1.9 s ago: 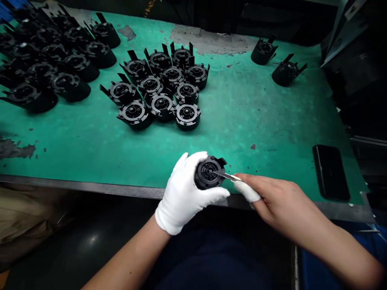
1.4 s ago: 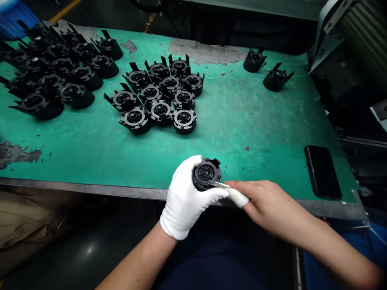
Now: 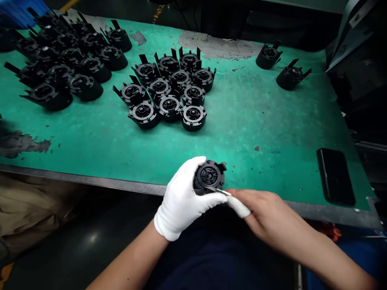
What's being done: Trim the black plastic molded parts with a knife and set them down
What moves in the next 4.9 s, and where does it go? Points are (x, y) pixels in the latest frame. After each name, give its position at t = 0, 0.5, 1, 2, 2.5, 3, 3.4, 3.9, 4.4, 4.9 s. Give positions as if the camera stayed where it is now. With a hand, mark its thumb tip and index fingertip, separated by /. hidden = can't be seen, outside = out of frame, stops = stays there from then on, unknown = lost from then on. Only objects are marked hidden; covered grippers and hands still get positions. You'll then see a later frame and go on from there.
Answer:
black plastic molded part: (209, 176) (211, 178) (211, 178) (215, 178) (211, 174) (214, 177) (218, 183) (219, 182) (218, 182) (208, 168)
trimming knife with white handle: (223, 192) (224, 179) (226, 172) (236, 183) (230, 186) (231, 178) (235, 195) (233, 197) (233, 193) (254, 183)
left hand: (226, 198)/(206, 161) (225, 195)/(209, 166) (227, 191)/(208, 167) (231, 189)/(213, 174) (216, 201)/(218, 154) (225, 197)/(217, 158) (235, 201)/(215, 165) (235, 202)/(216, 165) (236, 203)/(216, 164) (207, 174)/(204, 143)
right hand: (244, 206)/(224, 197) (239, 188)/(228, 176) (242, 184)/(230, 172) (253, 196)/(241, 183) (251, 189)/(234, 182) (251, 186)/(238, 176) (255, 211)/(235, 193) (252, 212)/(232, 196) (253, 210)/(232, 193) (274, 201)/(251, 188)

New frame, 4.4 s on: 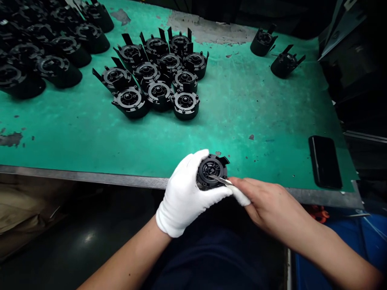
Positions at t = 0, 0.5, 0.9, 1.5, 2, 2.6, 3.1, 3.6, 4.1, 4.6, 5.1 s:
black plastic molded part: (212, 171) (201, 156) (213, 167) (217, 167) (219, 170) (215, 168) (216, 166) (218, 166) (217, 166) (208, 166) (207, 167)
trimming knife with white handle: (227, 182) (248, 171) (231, 175) (231, 167) (229, 167) (235, 176) (233, 177) (230, 175) (229, 178) (215, 196) (209, 197)
left hand: (231, 191)/(210, 153) (201, 163)/(196, 129) (223, 182)/(213, 142) (225, 177)/(214, 143) (228, 176)/(214, 145) (223, 183)/(212, 137) (225, 181)/(216, 139) (226, 183)/(223, 140) (228, 185)/(223, 142) (218, 179)/(202, 148) (224, 181)/(200, 150)
right hand: (247, 198)/(226, 182) (268, 187)/(245, 176) (252, 180)/(233, 172) (247, 175)/(234, 165) (243, 177)/(233, 165) (251, 186)/(236, 176) (253, 189)/(231, 178) (253, 185)/(231, 175) (254, 184)/(233, 185) (215, 215)/(206, 212) (211, 205)/(201, 216)

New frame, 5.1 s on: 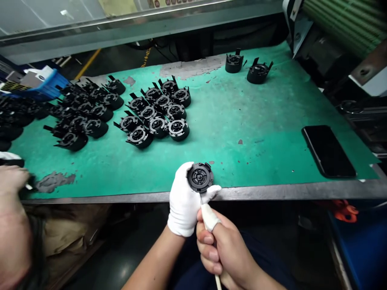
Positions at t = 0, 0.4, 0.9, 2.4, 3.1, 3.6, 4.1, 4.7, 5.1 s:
black plastic molded part: (200, 177) (194, 181) (183, 172) (200, 195) (200, 200) (200, 202) (190, 199) stops
trimming knife with white handle: (202, 203) (254, 193) (207, 173) (218, 207) (211, 197) (221, 210) (213, 206) (205, 201) (204, 201)
left hand: (218, 187)/(192, 164) (199, 188)/(187, 160) (199, 178)/(173, 155) (204, 198)/(200, 188) (208, 209)/(197, 192) (199, 209)/(193, 190) (200, 204)/(189, 179) (198, 198)/(196, 190) (198, 200)/(197, 194)
right hand: (202, 209)/(198, 221) (258, 176)/(248, 182) (217, 173)/(207, 171) (227, 209)/(214, 218) (215, 198)/(215, 215) (215, 217)/(210, 195) unknown

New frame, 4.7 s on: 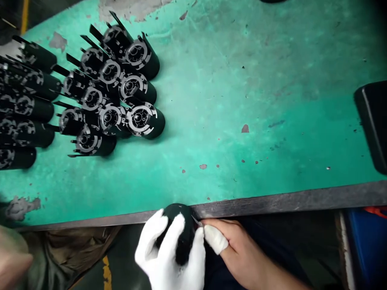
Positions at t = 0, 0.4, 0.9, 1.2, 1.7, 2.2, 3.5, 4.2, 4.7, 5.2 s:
black plastic molded part: (178, 230) (179, 228) (179, 231) (180, 229) (182, 229) (182, 231) hidden hidden (99, 158) (99, 158)
black plastic molded part: (273, 1) (273, 1) (273, 1) (273, 1) (273, 1) (273, 1) (273, 1) (207, 70) (217, 172) (215, 167)
trimming knife with white handle: (199, 223) (199, 220) (201, 222) (200, 221) (200, 223) (198, 218) hidden hidden (252, 189) (272, 127)
left hand: (190, 223)/(184, 220) (191, 223)/(186, 226) (192, 226)/(189, 231) (193, 226)/(189, 229) (192, 229)/(196, 241) (191, 227)/(195, 245) unknown
right hand: (206, 231)/(195, 239) (205, 227)/(196, 237) (208, 225)/(206, 246) (206, 224)/(206, 241) (207, 230)/(198, 237) (204, 224)/(209, 247) unknown

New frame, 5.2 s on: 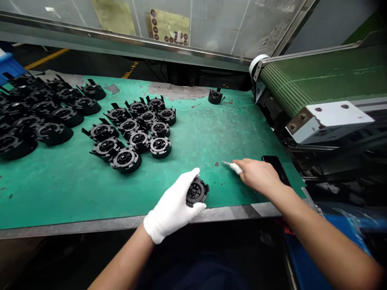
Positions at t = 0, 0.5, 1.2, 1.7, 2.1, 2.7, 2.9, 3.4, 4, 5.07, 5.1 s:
black plastic molded part: (197, 192) (185, 197) (178, 187) (181, 191) (182, 192) (181, 190) (182, 190) (178, 197) (166, 199) (179, 199) (179, 199)
trimming knife with white handle: (230, 165) (211, 196) (208, 187) (191, 182) (193, 183) (213, 172) (210, 180) (194, 194) (206, 188) (191, 198) (191, 197)
left hand: (201, 205)/(199, 170) (189, 218)/(172, 171) (163, 190)/(169, 167) (181, 197)/(174, 168) (181, 197)/(175, 170) (180, 198)/(174, 170) (181, 200)/(174, 170) (190, 205)/(168, 186) (152, 194)/(149, 172) (190, 211)/(175, 176) (190, 211)/(174, 176)
right hand: (240, 174)/(231, 168) (225, 202)/(210, 192) (219, 194)/(207, 187) (206, 184)/(194, 179) (208, 182)/(193, 180) (223, 181)/(211, 172) (220, 193)/(207, 181) (210, 206)/(196, 195) (218, 200)/(206, 190) (208, 204)/(193, 196) (208, 204)/(193, 195)

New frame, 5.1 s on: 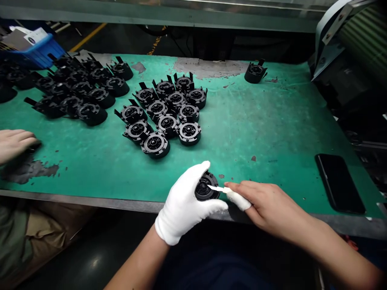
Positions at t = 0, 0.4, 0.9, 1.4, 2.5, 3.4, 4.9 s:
trimming knife with white handle: (223, 189) (222, 189) (222, 189) (229, 183) (219, 184) (227, 176) (225, 189)
right hand: (244, 201)/(224, 188) (245, 202)/(225, 186) (245, 204)/(225, 188) (245, 198)/(230, 185) (240, 194)/(222, 182) (244, 190)/(232, 184) (240, 199)/(241, 205)

